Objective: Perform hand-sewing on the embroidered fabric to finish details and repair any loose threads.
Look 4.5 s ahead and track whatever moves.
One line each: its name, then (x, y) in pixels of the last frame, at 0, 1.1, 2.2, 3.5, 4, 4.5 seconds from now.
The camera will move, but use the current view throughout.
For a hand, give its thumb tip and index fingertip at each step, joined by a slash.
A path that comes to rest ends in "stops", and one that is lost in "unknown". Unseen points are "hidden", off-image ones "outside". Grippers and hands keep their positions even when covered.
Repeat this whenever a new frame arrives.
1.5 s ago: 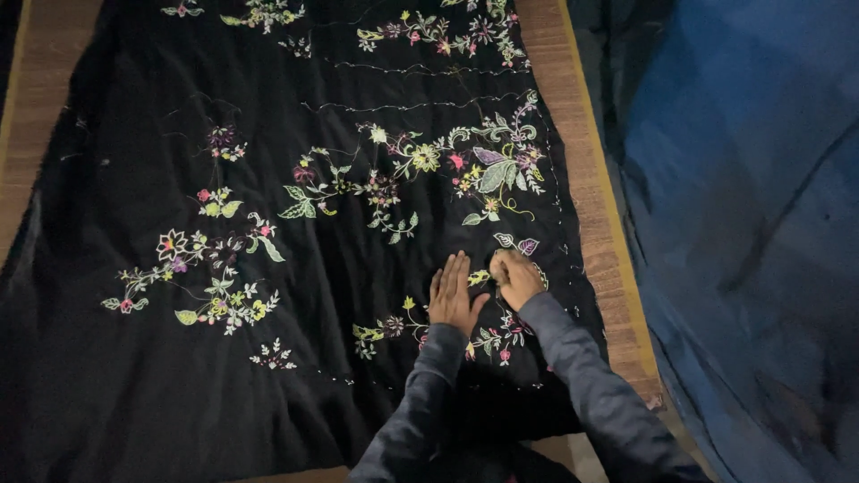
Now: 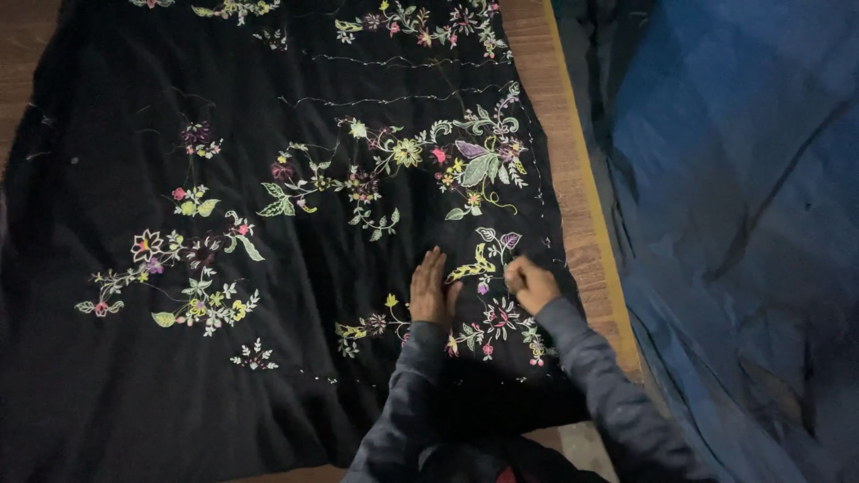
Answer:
left hand: (461, 280)/(444, 255) (469, 286)/(472, 281) (496, 290)/(500, 275) (504, 287)/(499, 282) (510, 294)/(512, 275) (489, 285)/(498, 283)
right hand: (510, 276)/(508, 272) (481, 298)/(488, 298) (504, 293)/(506, 288) (525, 284)/(523, 285) (524, 298)/(524, 278) (525, 276)/(522, 277)

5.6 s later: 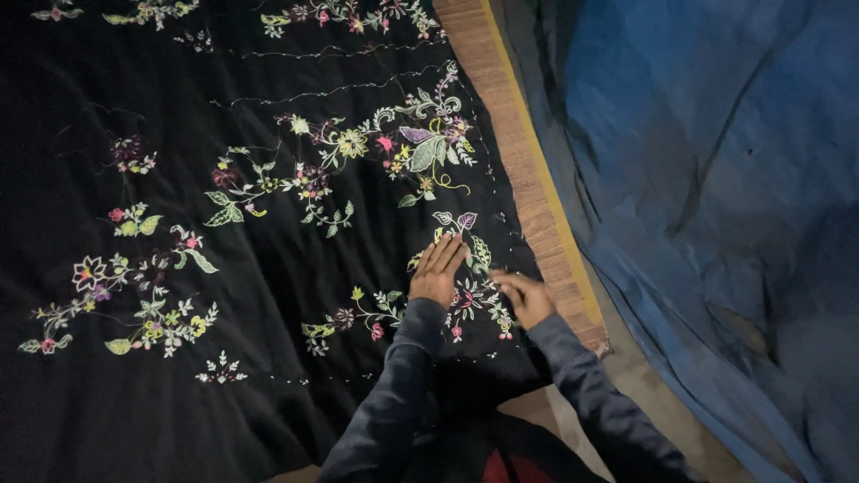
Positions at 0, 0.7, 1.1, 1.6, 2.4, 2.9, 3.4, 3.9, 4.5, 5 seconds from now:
small wisp of loose thread: hidden hidden hidden hidden (565, 290) (698, 408) (553, 309) hidden hidden hidden
left hand: (449, 267)/(466, 244) (454, 266)/(468, 244) (456, 268)/(467, 248) (458, 268)/(468, 246) (504, 277)/(509, 262) (553, 293)/(549, 287) (548, 308)/(551, 309) (498, 304)/(514, 292) (480, 289)/(488, 275) (492, 312)/(481, 272)
right hand: (498, 286)/(489, 277) (505, 277)/(497, 253) (514, 272)/(503, 253) (498, 279)/(491, 274) (564, 289)/(570, 281) (693, 411)/(704, 408) (559, 316)/(560, 304) (518, 292)/(519, 283) (512, 305)/(509, 295) (498, 294)/(498, 292)

